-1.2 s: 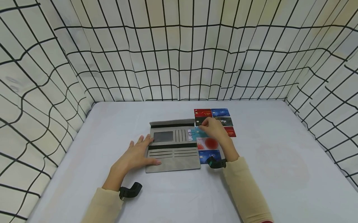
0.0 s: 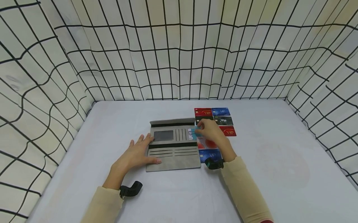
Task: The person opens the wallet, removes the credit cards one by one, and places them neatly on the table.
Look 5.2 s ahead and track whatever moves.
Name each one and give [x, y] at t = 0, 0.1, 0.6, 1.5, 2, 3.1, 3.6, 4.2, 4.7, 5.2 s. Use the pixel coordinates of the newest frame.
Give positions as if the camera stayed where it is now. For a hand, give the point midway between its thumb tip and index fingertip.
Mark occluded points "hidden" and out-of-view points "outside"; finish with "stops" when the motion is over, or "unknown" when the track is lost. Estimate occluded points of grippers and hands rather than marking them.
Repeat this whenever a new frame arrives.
white patterned card: [190, 134] [190, 134] [190, 134] [191, 134] [191, 134] [195, 134] [194, 133] [198, 132] [207, 128] [208, 130]
right hand: [189, 129] [188, 130] [182, 133] [183, 130] [184, 129] [190, 127] [190, 128] [198, 127] [207, 124] [207, 125]

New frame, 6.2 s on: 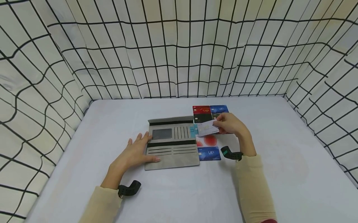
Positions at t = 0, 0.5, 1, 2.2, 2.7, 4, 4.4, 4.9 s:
white patterned card: [208, 128] [218, 130] [230, 135] [230, 139] stops
right hand: [208, 123] [218, 127] [228, 131] [229, 136] [229, 137] [222, 122] [219, 121] [211, 119]

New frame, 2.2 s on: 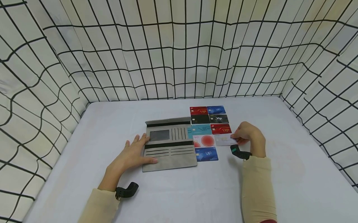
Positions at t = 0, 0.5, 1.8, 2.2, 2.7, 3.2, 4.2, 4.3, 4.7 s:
right hand: [226, 136] [226, 137] [219, 122] [216, 121] [208, 120] [200, 121] [192, 125] [192, 125] [190, 128]

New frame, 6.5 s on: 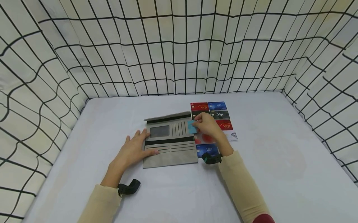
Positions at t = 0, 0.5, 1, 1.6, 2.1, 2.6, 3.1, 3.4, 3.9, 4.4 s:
teal card: [192, 127] [194, 127] [198, 127] [210, 125] [225, 133] [228, 137] [229, 147] stops
right hand: [187, 122] [189, 124] [196, 123] [210, 122] [223, 128] [227, 132] [228, 143] [230, 145] [229, 143] [227, 137]

